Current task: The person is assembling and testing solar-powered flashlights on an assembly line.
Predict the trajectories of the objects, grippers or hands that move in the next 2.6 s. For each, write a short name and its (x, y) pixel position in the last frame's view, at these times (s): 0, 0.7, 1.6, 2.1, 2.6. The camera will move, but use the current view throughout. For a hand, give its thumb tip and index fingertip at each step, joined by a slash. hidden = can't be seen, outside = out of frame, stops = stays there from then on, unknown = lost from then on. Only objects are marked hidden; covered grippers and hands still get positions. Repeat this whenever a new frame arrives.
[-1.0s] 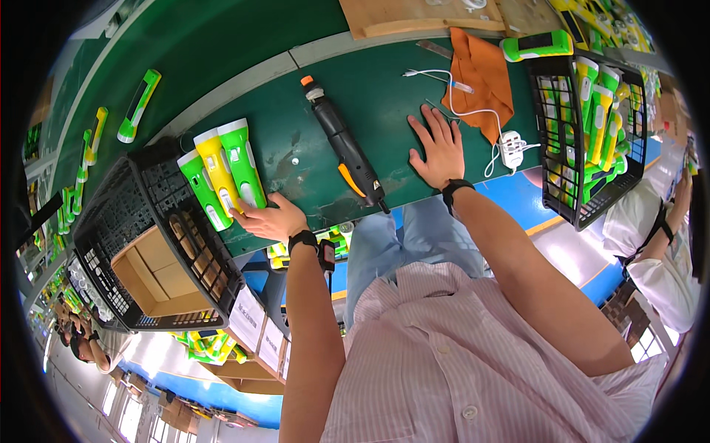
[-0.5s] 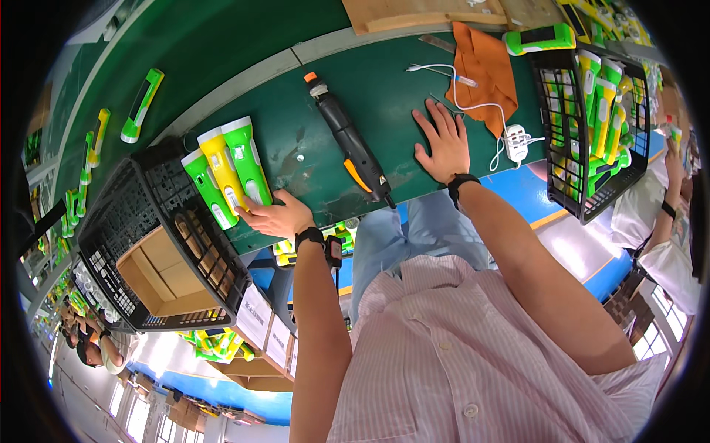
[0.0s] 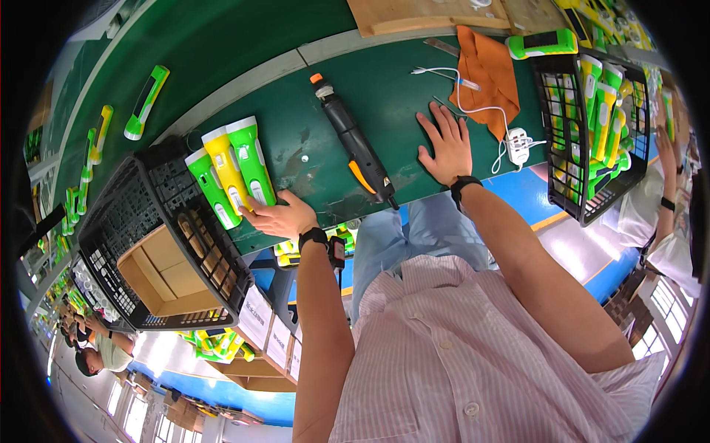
left hand: (277, 193)/(245, 198) (280, 190)/(249, 194) (290, 180)/(260, 185) (288, 185)/(259, 190) unknown

